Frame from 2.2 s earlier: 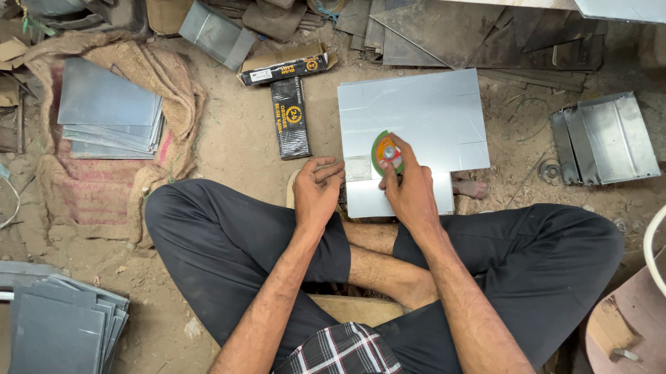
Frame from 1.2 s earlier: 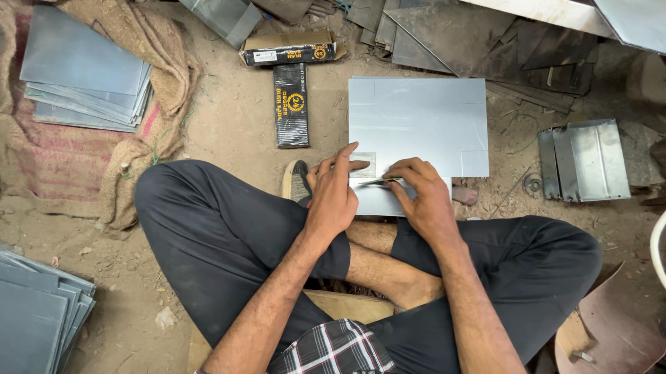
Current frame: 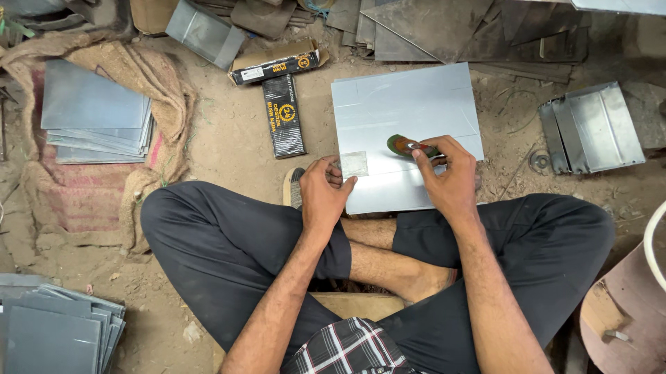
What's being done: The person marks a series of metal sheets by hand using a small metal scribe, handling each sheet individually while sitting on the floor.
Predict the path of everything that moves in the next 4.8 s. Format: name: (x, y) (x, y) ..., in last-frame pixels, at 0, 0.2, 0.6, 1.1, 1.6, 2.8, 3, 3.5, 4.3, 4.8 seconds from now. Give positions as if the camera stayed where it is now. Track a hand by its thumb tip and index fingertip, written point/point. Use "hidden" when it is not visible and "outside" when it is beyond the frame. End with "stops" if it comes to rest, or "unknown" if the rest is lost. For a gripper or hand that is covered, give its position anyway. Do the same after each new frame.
broken green and orange cutting disc: (407, 146) (406, 147) (405, 146) (383, 171) (362, 185) (386, 151) (384, 150) (385, 150) (388, 149) (395, 146)
left hand: (354, 179)/(339, 158) (354, 179)/(340, 159) (355, 178)/(341, 159) (343, 161)/(340, 162) (328, 173)/(345, 153) (313, 164)/(327, 152) stops
right hand: (415, 152)/(418, 147) (415, 152)/(418, 147) (412, 151)/(415, 147) (394, 170)/(393, 160) (373, 190)/(367, 178) (394, 159)/(398, 139) (392, 160)/(396, 138) (393, 159)/(396, 138) (395, 158)/(400, 137) (404, 154)/(409, 133)

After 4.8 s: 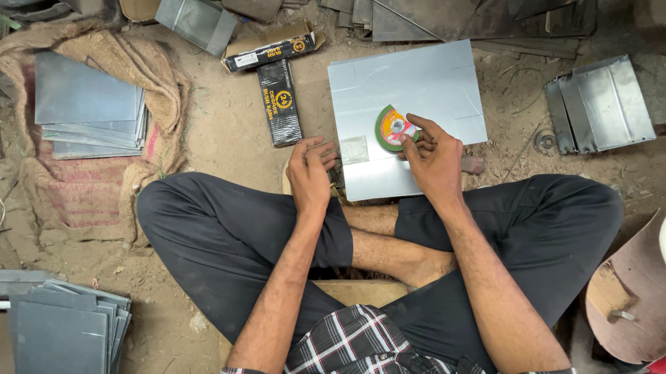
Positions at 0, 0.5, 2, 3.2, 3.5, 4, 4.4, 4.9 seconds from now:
broken green and orange cutting disc: (393, 129) (390, 124) (334, 138) (340, 127) (349, 122) (335, 125) (328, 132) (483, 112)
small square metal template: (354, 150) (351, 146) (346, 149) (336, 141) (351, 138) (345, 138) (344, 145) (361, 148)
left hand: (311, 150)/(322, 138) (367, 185)/(358, 155) (374, 204)/(356, 152) (369, 195)/(348, 144) (376, 191)/(359, 141) (377, 193)/(356, 142) (378, 195)/(360, 146) (359, 143)/(343, 133)
right hand: (402, 138)/(407, 115) (396, 134)/(400, 124) (355, 142)/(348, 133) (357, 132)/(355, 127) (364, 128)/(359, 121) (351, 130)/(348, 122) (347, 139)/(344, 132) (481, 126)/(494, 107)

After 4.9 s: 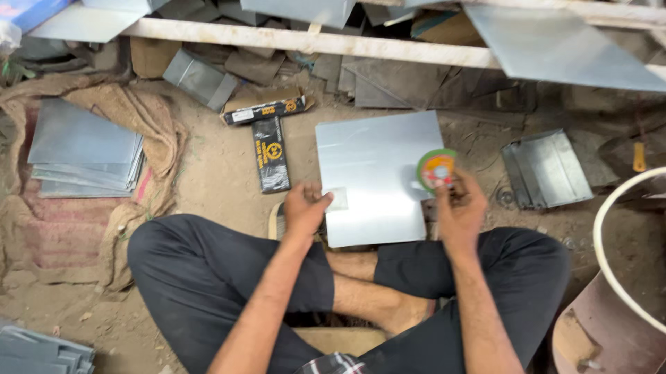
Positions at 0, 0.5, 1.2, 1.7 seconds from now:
broken green and orange cutting disc: (438, 172) (360, 188) (289, 175) (276, 158)
flat rectangular metal sheet: (382, 162) (382, 162) (388, 156) (396, 180)
left hand: (332, 194)/(318, 184) (337, 191)/(340, 189) (287, 175)/(280, 165) (270, 162)/(258, 156)
right hand: (437, 184)/(447, 169) (366, 200)/(372, 178) (464, 146)/(439, 129) (465, 187)/(456, 170)

